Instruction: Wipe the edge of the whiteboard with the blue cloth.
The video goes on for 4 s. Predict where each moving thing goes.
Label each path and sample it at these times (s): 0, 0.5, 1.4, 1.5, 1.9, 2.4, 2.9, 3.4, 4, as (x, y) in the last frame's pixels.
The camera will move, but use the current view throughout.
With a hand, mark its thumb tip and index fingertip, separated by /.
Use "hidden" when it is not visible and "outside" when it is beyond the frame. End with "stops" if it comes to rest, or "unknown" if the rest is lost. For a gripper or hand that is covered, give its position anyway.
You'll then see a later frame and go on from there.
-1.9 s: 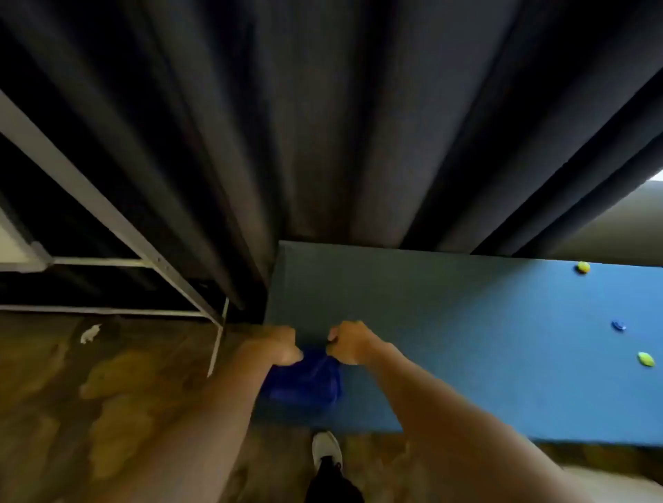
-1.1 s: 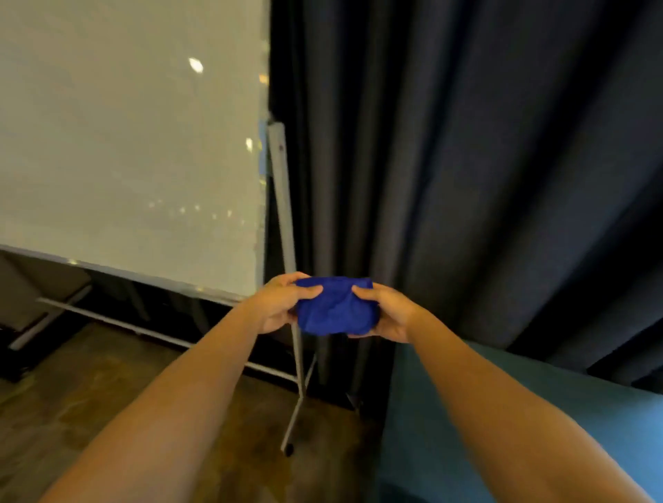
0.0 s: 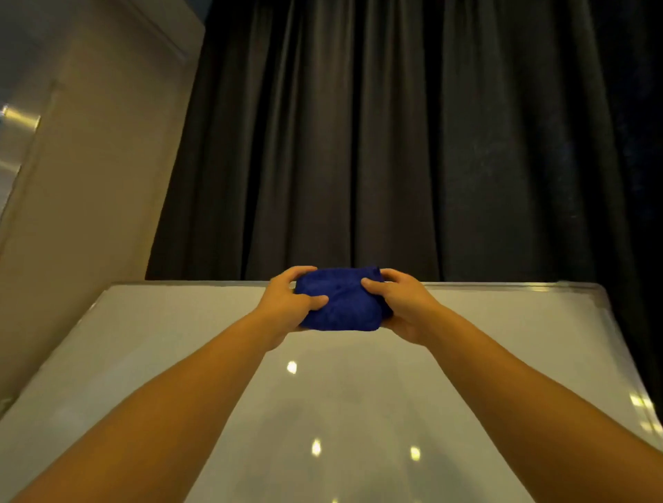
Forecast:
blue cloth: (341, 299) (311, 266) (338, 273) (351, 274) (321, 278) (334, 278) (342, 288) (339, 284) (395, 287)
left hand: (328, 296)/(317, 268) (303, 264)/(300, 245) (305, 277)/(304, 268) (309, 283)/(307, 286) (305, 278)/(303, 288) (303, 279)/(303, 288) (309, 281)/(305, 289) (309, 285)/(304, 289) (335, 319)/(331, 286)
right hand: (360, 280)/(361, 272) (325, 255)/(319, 248) (319, 296)/(341, 268) (326, 292)/(353, 268) (310, 303)/(325, 277) (301, 282)/(317, 272) (303, 297)/(322, 269) (312, 303)/(334, 273) (377, 306)/(402, 279)

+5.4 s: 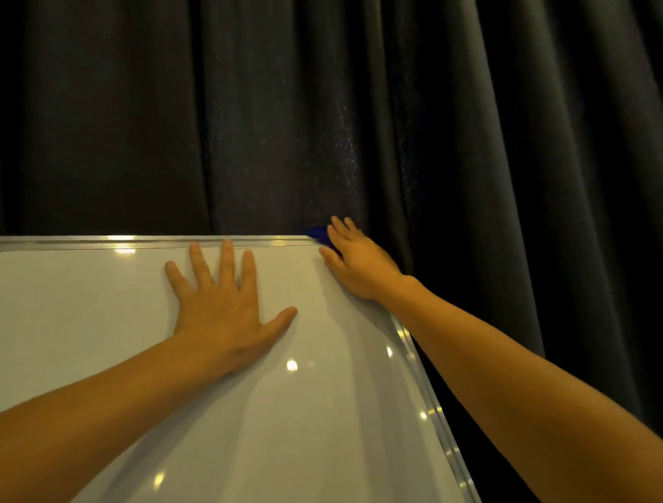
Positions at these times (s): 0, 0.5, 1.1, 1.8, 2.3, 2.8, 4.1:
blue cloth: (325, 234) (344, 236) (335, 233) hidden hidden (383, 311) (434, 474)
left hand: (291, 306)/(245, 244) (282, 301)/(236, 239) (321, 296)/(284, 241) (363, 312)/(328, 251) (347, 316)/(316, 254) (350, 319)/(318, 254) (347, 324)/(322, 265)
right hand: (322, 249)/(329, 224) (375, 249)/(358, 247) (303, 263)/(294, 232) (361, 282)/(376, 248) (348, 335)/(368, 286) (368, 270)/(354, 272) outside/(424, 420)

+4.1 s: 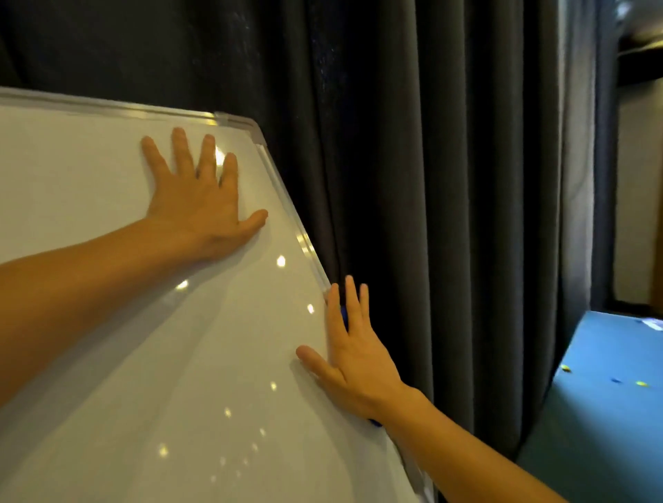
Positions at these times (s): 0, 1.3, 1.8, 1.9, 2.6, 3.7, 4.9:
blue cloth: (345, 317) (426, 454) outside (429, 489) outside outside outside
left hand: (266, 209)/(230, 150) (363, 374)/(367, 311) (394, 446)/(399, 359) (397, 455)/(401, 364) (407, 497)/(410, 390) outside/(422, 407) outside
right hand: (299, 350)/(337, 283) (441, 447)/(449, 431) outside (433, 490)/(456, 475) outside/(441, 486) outside outside

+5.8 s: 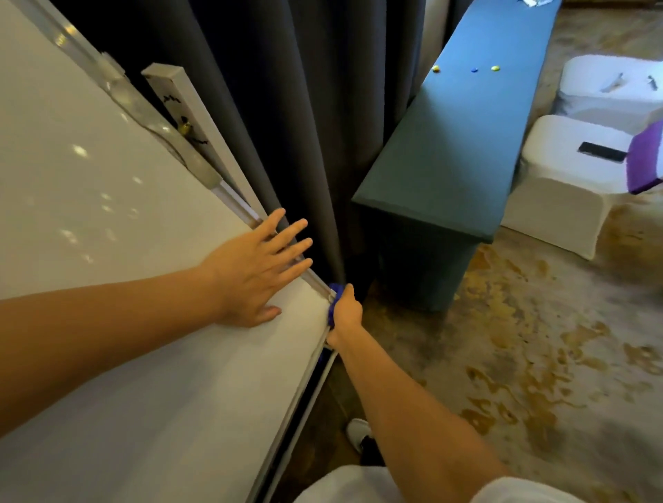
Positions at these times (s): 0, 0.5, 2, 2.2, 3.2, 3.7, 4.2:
blue cloth: (335, 303) (337, 315) outside outside outside outside outside
left hand: (291, 308)/(318, 253) (290, 317)/(306, 260) outside outside outside outside outside
right hand: (345, 284)/(327, 295) (346, 301)/(325, 304) outside outside outside outside outside

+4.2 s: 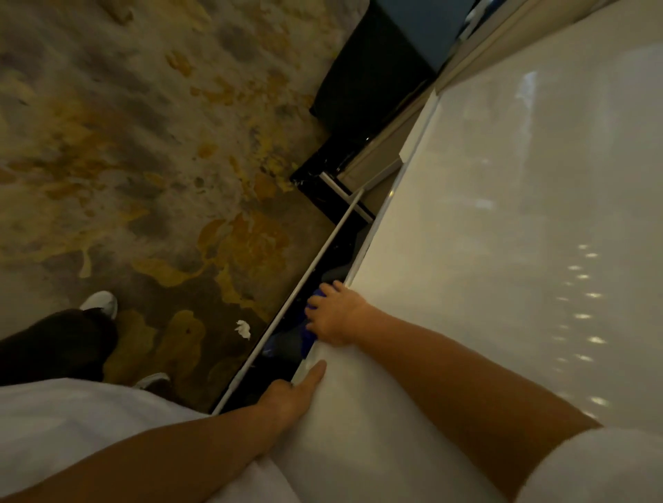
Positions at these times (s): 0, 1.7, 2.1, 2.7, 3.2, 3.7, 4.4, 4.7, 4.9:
blue cloth: (312, 316) (382, 184) (428, 126) (420, 124) (423, 115) (421, 116) (436, 100) (456, 67) (469, 66)
left hand: (322, 359)/(291, 383) (417, 208)/(394, 236) (396, 154)/(395, 171) (409, 131)/(414, 150) (407, 130)/(421, 157) (413, 117)/(421, 141) (438, 91)/(441, 111) (445, 89)/(448, 106) (451, 87)/(453, 103)
right hand: (312, 324)/(309, 307) (399, 197)/(394, 195) (423, 148)/(425, 135) (407, 124)/(423, 123) (416, 128)/(430, 111) (411, 131)/(431, 109) (423, 108)/(435, 96) (462, 71)/(470, 65) (465, 68)/(468, 67)

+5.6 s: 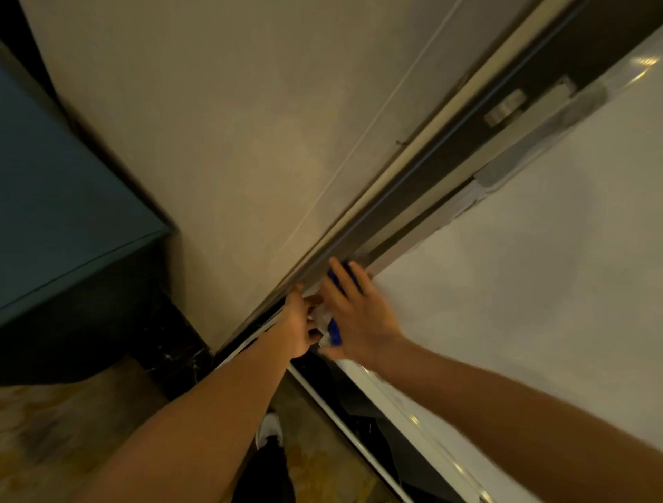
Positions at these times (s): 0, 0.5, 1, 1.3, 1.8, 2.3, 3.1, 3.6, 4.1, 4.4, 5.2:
blue cloth: (338, 309) (372, 303) (525, 170) (410, 210) (399, 229) (396, 237) (342, 306) (354, 287) (390, 259) (555, 164) outside
left hand: (300, 284)/(328, 296) (323, 273)/(339, 289) (382, 229)/(373, 229) (372, 218)/(391, 221) (385, 222)/(396, 214) (378, 230)/(392, 249) (317, 282)/(340, 287) (310, 301)/(322, 316) (327, 303)/(331, 323) (444, 239)/(431, 223) outside/(605, 85)
right hand: (315, 348)/(322, 278) (372, 298)/(355, 244) (552, 179)/(601, 120) (404, 248)/(418, 188) (409, 260)/(408, 201) (401, 271)/(404, 202) (329, 302)/(356, 244) (340, 275)/(379, 247) (396, 256)/(408, 218) (608, 143)/outside outside

